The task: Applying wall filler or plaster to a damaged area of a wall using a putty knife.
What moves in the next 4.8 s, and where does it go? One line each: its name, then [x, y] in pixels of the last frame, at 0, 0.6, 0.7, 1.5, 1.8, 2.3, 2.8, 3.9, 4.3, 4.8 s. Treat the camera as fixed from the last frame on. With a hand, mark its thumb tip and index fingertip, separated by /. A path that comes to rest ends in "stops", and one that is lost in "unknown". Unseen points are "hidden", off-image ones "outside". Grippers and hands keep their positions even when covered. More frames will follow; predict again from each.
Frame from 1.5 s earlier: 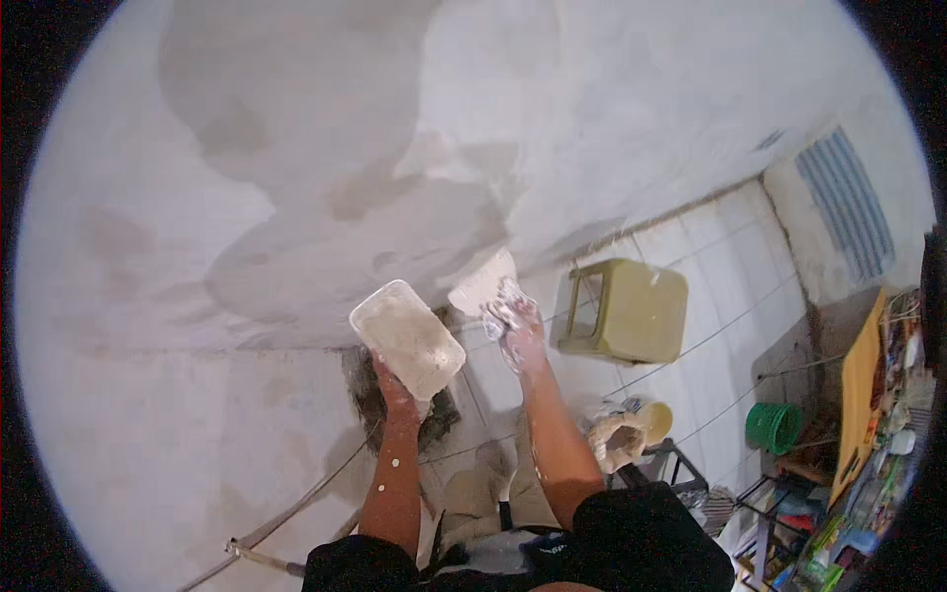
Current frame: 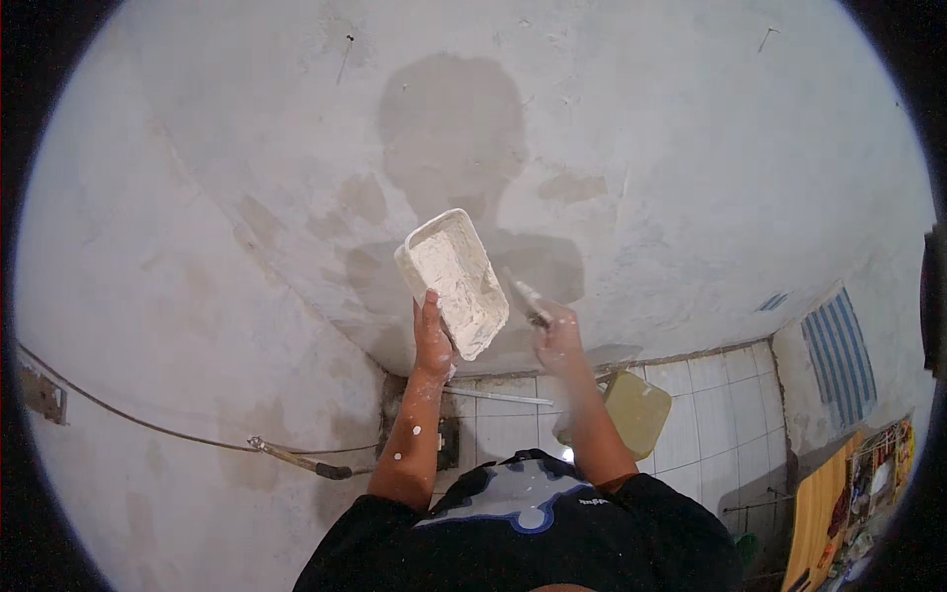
white plastic tub of filler: [453, 283] [475, 303] [474, 309] [474, 304] [478, 313] [480, 328] [469, 373] [450, 407] [447, 402] [453, 417]
plaster-covered putty knife: [525, 295] [533, 284] [535, 283] [485, 315] [481, 323] [485, 337] [489, 334] [473, 317] [513, 321] [462, 327]
left hand: [430, 293]/[436, 276] [472, 325]/[460, 297] [463, 327]/[460, 303] [434, 305]/[465, 284] [439, 309]/[476, 291] [444, 320]/[472, 310] [437, 381]/[459, 369] [428, 421]/[440, 407] [426, 418]/[438, 404] [434, 433]/[444, 417]
right hand: [539, 322]/[536, 299] [543, 310]/[544, 299] [547, 307]/[548, 295] [500, 329]/[505, 322] [492, 337]/[489, 322] [490, 338]/[486, 327] [506, 326]/[501, 321] [485, 336]/[483, 329] [507, 348]/[512, 350] [468, 348]/[466, 346]

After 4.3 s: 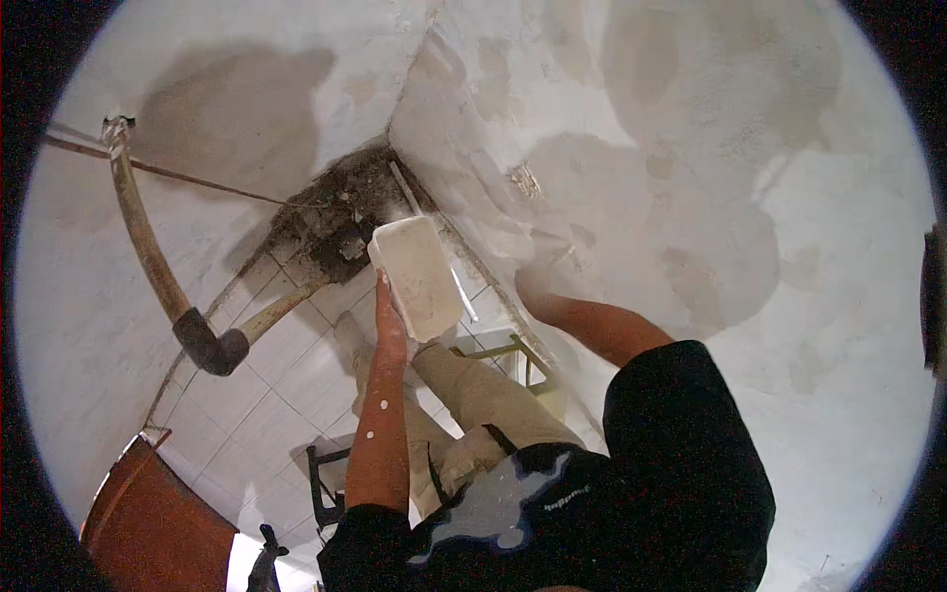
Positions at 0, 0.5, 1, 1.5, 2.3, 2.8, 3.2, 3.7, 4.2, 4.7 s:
white plastic tub of filler: [417, 277] [402, 291] [418, 273] [408, 279] [404, 268] [407, 272] [409, 271] [381, 273] stops
plaster-covered putty knife: [550, 259] [496, 187] [540, 227] [556, 246] [554, 230] [556, 174] [585, 226] [535, 167] [565, 253] [538, 156]
left hand: [379, 274]/[404, 261] [367, 291]/[392, 275] [380, 270]/[403, 257] [372, 282]/[393, 268] [361, 280]/[383, 262] [364, 266]/[388, 250] [356, 274]/[379, 242] [333, 270]/[353, 256] [341, 259]/[368, 241] [341, 262]/[367, 245]
right hand: [515, 271]/[515, 274] [478, 209]/[477, 204] [510, 253]/[511, 248] [517, 268]/[517, 266] [521, 249]/[521, 245] [544, 208]/[545, 195] [549, 245]/[548, 240] [507, 191]/[513, 183] [530, 267]/[532, 261] [491, 178]/[490, 170]

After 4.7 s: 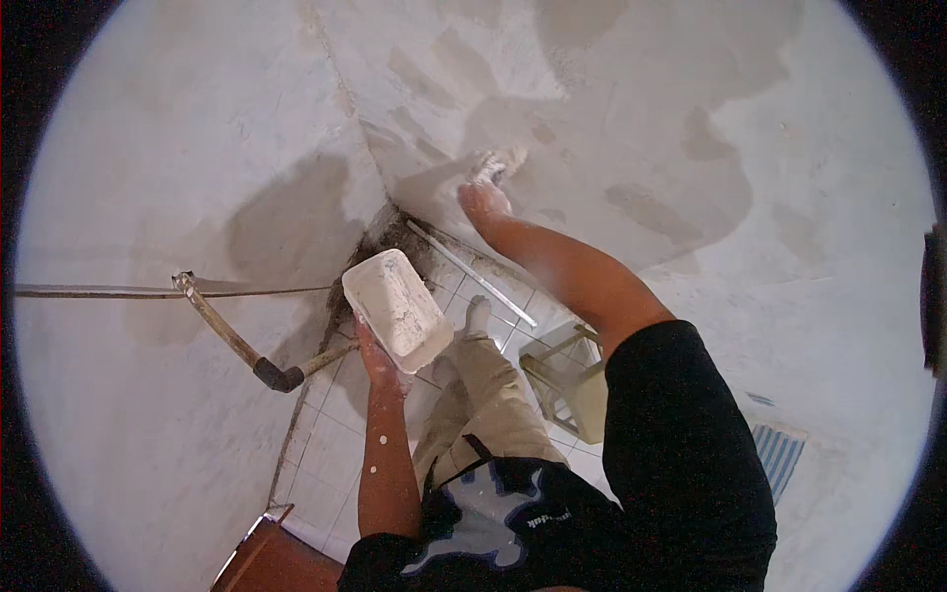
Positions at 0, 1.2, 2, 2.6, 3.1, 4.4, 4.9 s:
white plastic tub of filler: [397, 309] [404, 318] [387, 332] [373, 343] [401, 320] [388, 311] [391, 308]
plaster-covered putty knife: [499, 166] [602, 316] [517, 353] [548, 292] [524, 286] [497, 261] [486, 224]
left hand: [360, 313]/[381, 295] [314, 349]/[368, 273] unknown
right hand: [468, 202]/[467, 195] [632, 358]/[635, 329] [507, 378]/[514, 372] [561, 338]/[568, 310] [544, 334]/[536, 301] [509, 259]/[507, 261] [491, 224]/[489, 222]

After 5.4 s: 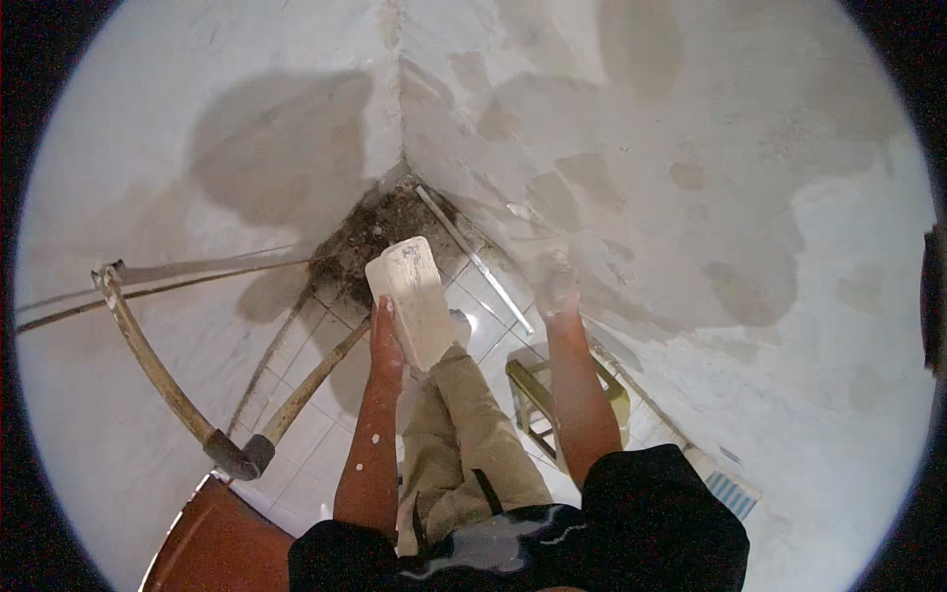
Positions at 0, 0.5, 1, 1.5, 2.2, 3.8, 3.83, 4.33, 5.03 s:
white plastic tub of filler: [411, 300] [423, 303] [433, 300] [409, 296] [411, 290] [438, 276] [430, 280] [426, 287] [422, 283]
plaster-covered putty knife: [553, 263] [492, 206] [520, 251] [486, 202] [458, 179] [498, 188] [499, 197] [474, 181] [472, 196]
left hand: [383, 300]/[394, 295] [398, 303]/[414, 294] [409, 311]/[422, 292] [396, 299]/[406, 283] [394, 300]/[401, 282] [409, 291]/[425, 278] [409, 291]/[425, 278] [402, 302]/[415, 286] unknown
right hand: [556, 253]/[552, 244] [481, 235]/[483, 222] [511, 264]/[512, 259] [489, 225]/[490, 221] [453, 212]/[453, 207] [474, 225]/[473, 218] [483, 232]/[482, 226] [457, 219]/[457, 214] [472, 228]/[473, 221]

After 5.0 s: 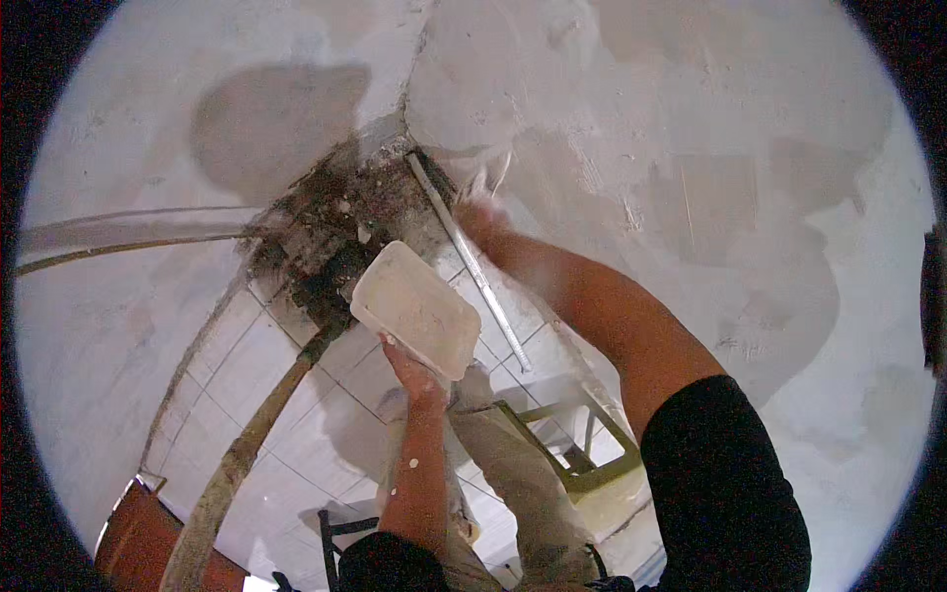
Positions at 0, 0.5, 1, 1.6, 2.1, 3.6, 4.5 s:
white plastic tub of filler: [409, 304] [404, 300] [424, 288] [391, 319] [385, 329] [410, 289] [395, 292]
plaster-covered putty knife: [490, 178] [538, 259] [517, 175] [481, 178] [488, 237] [591, 271] [576, 255]
right hand: [483, 223]/[484, 214] [509, 269]/[512, 264] [463, 211]/[466, 214] [452, 213]/[457, 215] [480, 255]/[481, 252] [538, 297]/[539, 293] [543, 275]/[542, 268]

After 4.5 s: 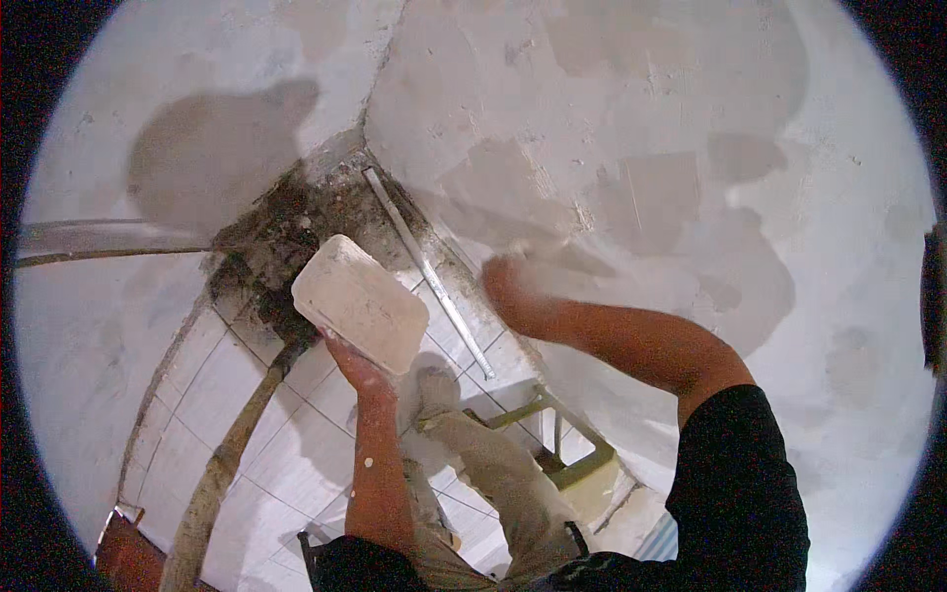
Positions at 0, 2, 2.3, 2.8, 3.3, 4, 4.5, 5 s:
white plastic tub of filler: [360, 303] [799, 573] hidden hidden hidden hidden hidden hidden
plaster-covered putty knife: [536, 260] [888, 407] hidden hidden hidden hidden hidden hidden
right hand: [504, 282]/[503, 274] [876, 446]/[881, 397] unknown

